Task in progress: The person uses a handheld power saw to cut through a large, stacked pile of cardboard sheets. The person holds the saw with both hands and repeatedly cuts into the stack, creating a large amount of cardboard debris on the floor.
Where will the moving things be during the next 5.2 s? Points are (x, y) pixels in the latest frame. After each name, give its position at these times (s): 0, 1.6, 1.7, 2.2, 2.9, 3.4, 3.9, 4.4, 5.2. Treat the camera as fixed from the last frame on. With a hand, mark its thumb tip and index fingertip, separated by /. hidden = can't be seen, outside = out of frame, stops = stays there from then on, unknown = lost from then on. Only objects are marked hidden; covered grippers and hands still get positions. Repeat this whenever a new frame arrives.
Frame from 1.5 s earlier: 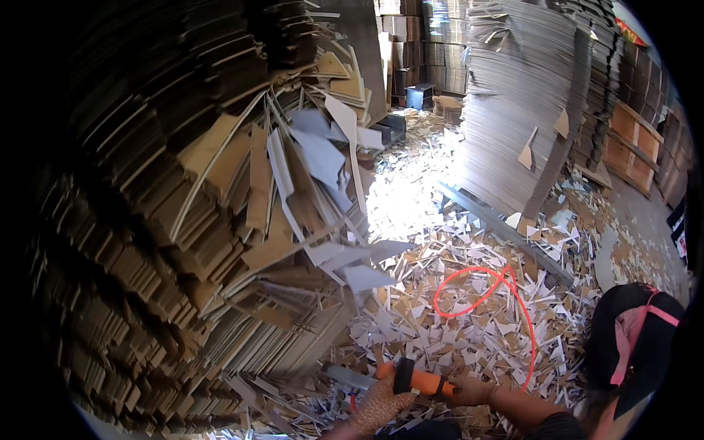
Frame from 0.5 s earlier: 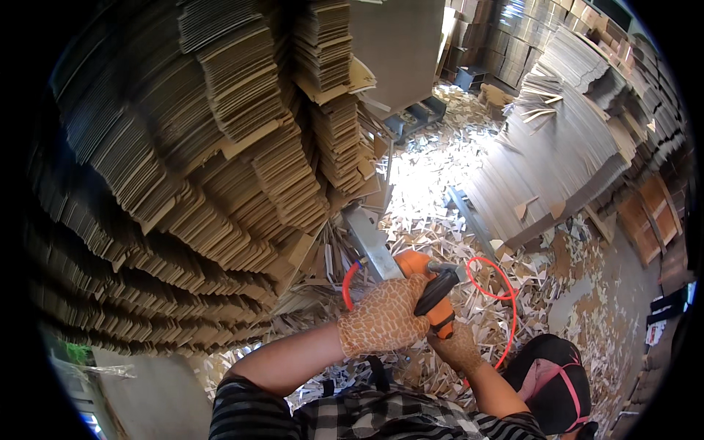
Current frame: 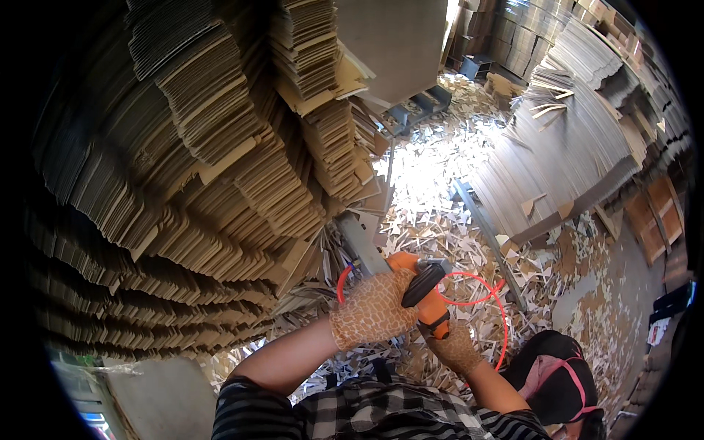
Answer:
orange handheld power saw: (405, 271) (411, 277) (409, 274) (433, 257) (429, 241) (429, 258) (423, 245) (413, 272) (399, 274)
left hand: (413, 313)/(412, 294) (419, 315)/(423, 287) (418, 312)/(422, 282) (444, 290)/(441, 275) (434, 269)/(436, 252) (434, 278)/(433, 263) (430, 261)/(427, 248) (426, 307)/(425, 287) (405, 300)/(402, 284)
right hand: (426, 333)/(431, 328) (434, 335)/(438, 333) (434, 333)/(438, 330) (441, 322)/(448, 322) (444, 313)/(448, 311) (435, 321)/(442, 325) (433, 309)/(441, 313) (434, 334)/(439, 329) (424, 336)/(430, 333)

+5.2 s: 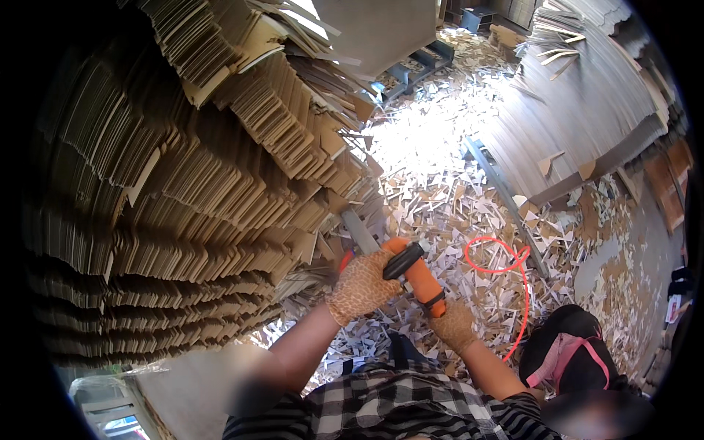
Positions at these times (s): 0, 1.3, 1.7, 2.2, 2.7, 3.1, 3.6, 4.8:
orange handheld power saw: (398, 252) (403, 265) (392, 250) (392, 248) (404, 287) (385, 291) (370, 297) (370, 280)
left hand: (399, 285)/(396, 266) (406, 293)/(403, 279) (393, 279)/(389, 264) (392, 279)/(392, 265) (405, 311)/(401, 300) (392, 334)/(385, 313) (371, 322)/(364, 304) (367, 305)/(365, 291)
right hand: (432, 317)/(438, 313) (432, 323)/(438, 321) (428, 314)/(432, 309) (427, 308)/(433, 307) (434, 340)/(439, 334) (422, 332)/(426, 323) (413, 339)/(416, 335) (406, 325)/(413, 319)

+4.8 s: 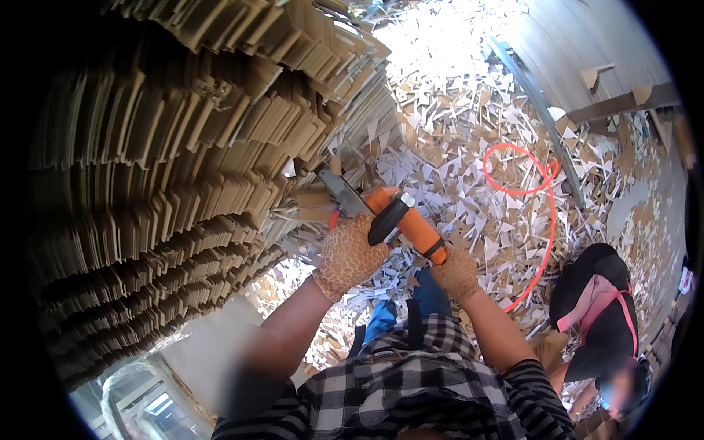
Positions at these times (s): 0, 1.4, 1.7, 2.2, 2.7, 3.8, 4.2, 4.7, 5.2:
orange handheld power saw: (384, 206) (384, 202) (389, 197) (421, 183) (425, 175) (426, 188) (421, 193) (414, 167) (424, 167)
left hand: (380, 245)/(377, 223) (386, 232)/(377, 221) (387, 216)/(380, 207) (432, 240)/(425, 217) (431, 229)/(423, 203) (434, 231)/(424, 209) (426, 215)/(414, 204) (419, 205)/(409, 187) (422, 199)/(417, 183)
right hand: (433, 262)/(442, 252) (432, 245)/(434, 238) (431, 246)/(434, 240) (461, 236)/(465, 221) (468, 236)/(472, 228) (462, 250)/(468, 242) (467, 250)/(472, 244) (466, 223)/(470, 220) (472, 226)/(476, 225)

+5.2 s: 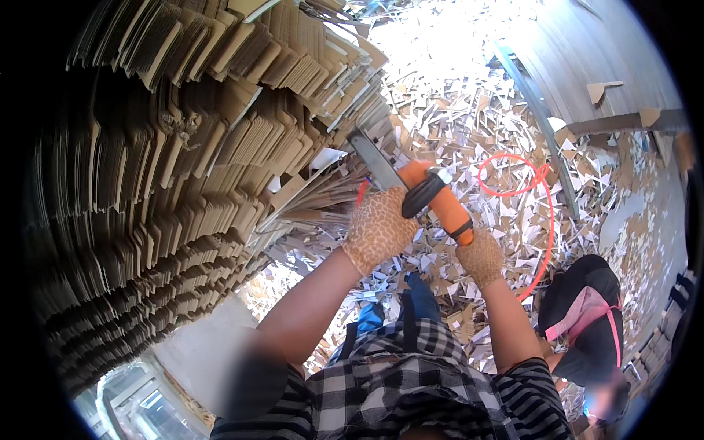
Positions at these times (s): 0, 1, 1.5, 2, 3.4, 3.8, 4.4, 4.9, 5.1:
orange handheld power saw: (416, 183) (414, 206) (424, 217) (469, 126) (476, 131) (466, 121) (456, 134) (455, 137) (460, 147)
left hand: (411, 222)/(407, 203) (418, 249)/(411, 231) (433, 251)/(427, 238) (498, 187)/(481, 159) (494, 168)/(481, 144) (487, 160)/(469, 137) (472, 167)/(456, 156) (475, 174)/(456, 163) (482, 187)/(461, 170)
right hand: (462, 242)/(466, 241) (445, 257)/(453, 257) (452, 276)/(460, 271) (495, 225)/(504, 223) (498, 219)/(512, 218) (500, 213)/(513, 215) (478, 217)/(491, 224) (487, 228)/(492, 229) (485, 231)/(491, 233)

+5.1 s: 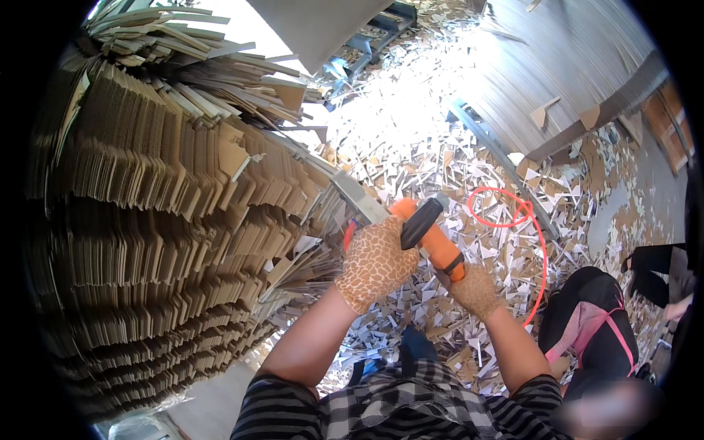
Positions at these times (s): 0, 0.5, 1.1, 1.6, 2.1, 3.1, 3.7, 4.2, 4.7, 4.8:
orange handheld power saw: (406, 217) (399, 222) (402, 211) (399, 207) (403, 217) (403, 158) (379, 113) (397, 123) (398, 130) (396, 132)
left hand: (412, 248)/(398, 239) (399, 244)/(390, 238) (402, 231)/(392, 223) (401, 233)/(392, 224) (403, 239)/(394, 233) (415, 166)/(409, 164) (393, 98)/(383, 109) (409, 102)/(395, 110) (397, 113)/(387, 120) (402, 110)/(391, 120)
right hand: (446, 278)/(454, 278) (442, 282)/(448, 281) (449, 271)/(456, 270) (449, 263)/(456, 262) (444, 276)/(453, 277) (475, 181)/(492, 171) (450, 104)/(448, 99) (442, 110)/(443, 105) (446, 113)/(446, 110) (448, 114)/(447, 112)

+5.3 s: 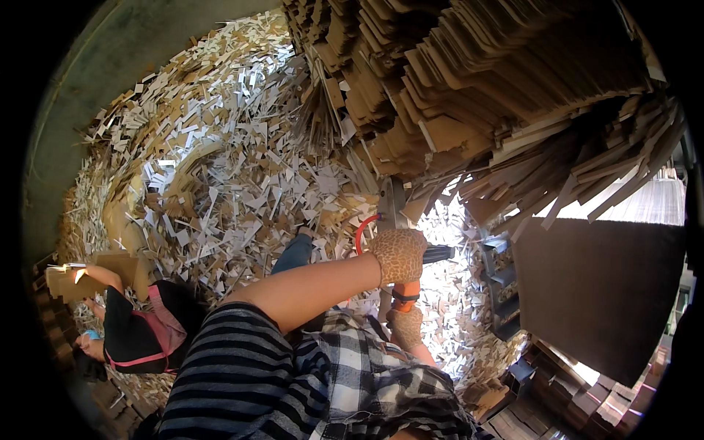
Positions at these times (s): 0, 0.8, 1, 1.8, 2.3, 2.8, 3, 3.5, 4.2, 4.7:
orange handheld power saw: (400, 251) (396, 252) (392, 259) (371, 246) (374, 242) (370, 237) (368, 239) (370, 238) (368, 254) (385, 251)
left hand: (411, 266)/(413, 250) (405, 264)/(413, 251) (400, 281)/(404, 267) (380, 256)/(378, 252) (380, 257)/(385, 240) (372, 249)/(377, 233) (374, 254)/(376, 245) (376, 251)/(382, 241) (366, 268)/(369, 259) (384, 264)/(387, 253)
right hand: (391, 310)/(394, 308) (375, 305)/(378, 303) (371, 312)/(375, 311) (350, 303)/(355, 301) (355, 298)/(359, 295) (348, 286)/(353, 288) (347, 289)/(353, 290) (350, 282)/(356, 284) (347, 302)/(358, 295) (372, 301)/(384, 294)

